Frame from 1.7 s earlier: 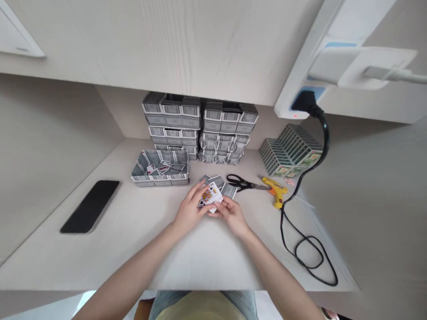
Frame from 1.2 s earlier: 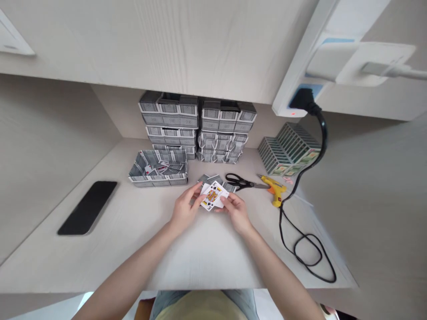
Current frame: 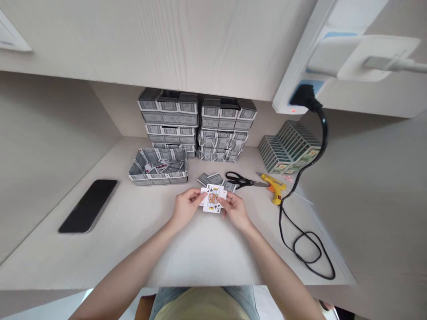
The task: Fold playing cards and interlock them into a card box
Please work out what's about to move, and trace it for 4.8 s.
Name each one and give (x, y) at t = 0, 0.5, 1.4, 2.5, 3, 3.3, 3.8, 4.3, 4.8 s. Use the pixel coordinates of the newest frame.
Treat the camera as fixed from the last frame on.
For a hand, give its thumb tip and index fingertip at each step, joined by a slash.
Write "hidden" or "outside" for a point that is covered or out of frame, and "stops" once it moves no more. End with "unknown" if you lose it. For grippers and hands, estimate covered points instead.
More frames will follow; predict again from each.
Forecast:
left hand: (206, 195)/(204, 195) (206, 195)/(204, 196) (205, 193)/(207, 202) (210, 200)/(207, 205) (205, 197)/(203, 206) (205, 195)/(201, 208) (208, 199)/(206, 210) (210, 199)/(204, 212) (208, 197)/(204, 204)
right hand: (218, 199)/(215, 195) (218, 199)/(215, 196) (220, 197)/(218, 194) (216, 203)/(215, 202) (212, 206)/(214, 206) (211, 208)/(213, 207) (217, 201)/(218, 201) (215, 201)/(214, 200) (215, 203)/(216, 204)

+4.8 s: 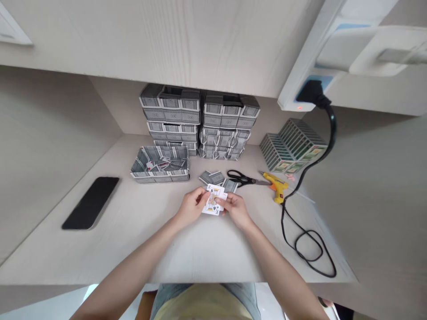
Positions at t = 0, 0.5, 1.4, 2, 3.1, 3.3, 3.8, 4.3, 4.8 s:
left hand: (210, 195)/(206, 202) (207, 193)/(205, 199) (211, 200)/(210, 205) (216, 207)/(214, 208) (210, 201)/(209, 205) (215, 207)/(214, 209) (209, 203)/(207, 209) (211, 204)/(210, 206) (213, 207)/(213, 208)

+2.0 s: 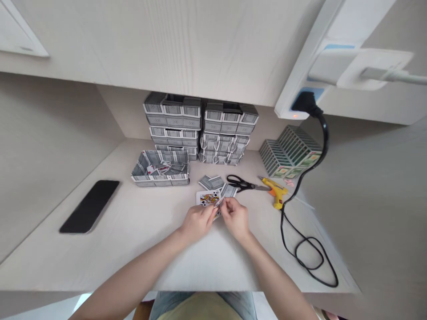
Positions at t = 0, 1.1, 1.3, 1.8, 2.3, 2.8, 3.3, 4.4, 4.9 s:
left hand: (215, 211)/(214, 213) (209, 206)/(208, 210) (214, 212)/(213, 214) (209, 208)/(207, 213) (211, 209)/(210, 211) (213, 212)/(213, 213) (213, 205)/(213, 209) (209, 203)/(211, 198) (209, 202)/(209, 202)

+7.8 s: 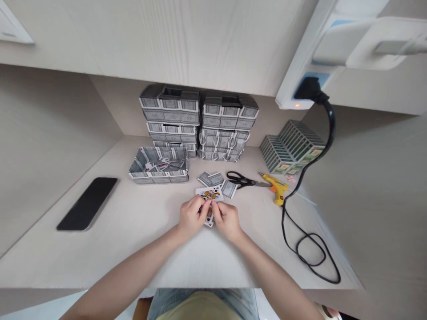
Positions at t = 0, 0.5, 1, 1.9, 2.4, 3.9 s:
king of spades playing card: (209, 216) (208, 214) (210, 195) (208, 201) (210, 201) (208, 208)
left hand: (208, 204)/(205, 212) (208, 202)/(208, 206) (208, 197)/(204, 193) (205, 197)/(208, 192) (202, 192)/(207, 191) (205, 200)/(208, 201)
right hand: (213, 204)/(216, 218) (213, 205)/(218, 219) (219, 196)/(219, 197) (217, 201)/(216, 198) (217, 198)/(216, 195) (214, 201)/(216, 202)

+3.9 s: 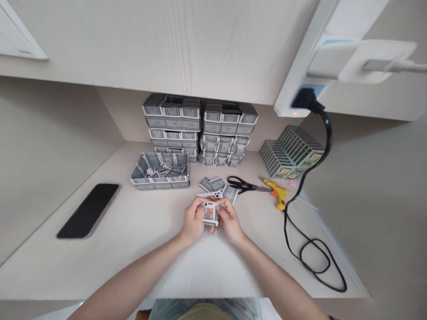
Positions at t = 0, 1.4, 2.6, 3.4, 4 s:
right hand: (216, 206)/(218, 206) (216, 206)/(217, 206) (215, 208)/(209, 215) stops

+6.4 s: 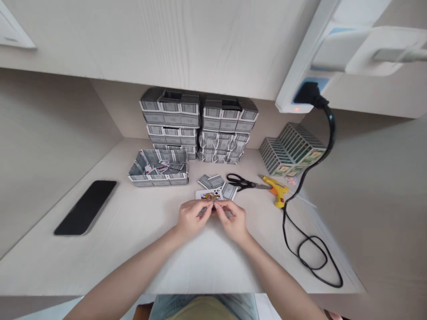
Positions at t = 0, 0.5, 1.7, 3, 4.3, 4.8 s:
right hand: (216, 207)/(214, 206) (219, 208)/(214, 205) (219, 209)/(214, 205) (223, 203)/(220, 200) stops

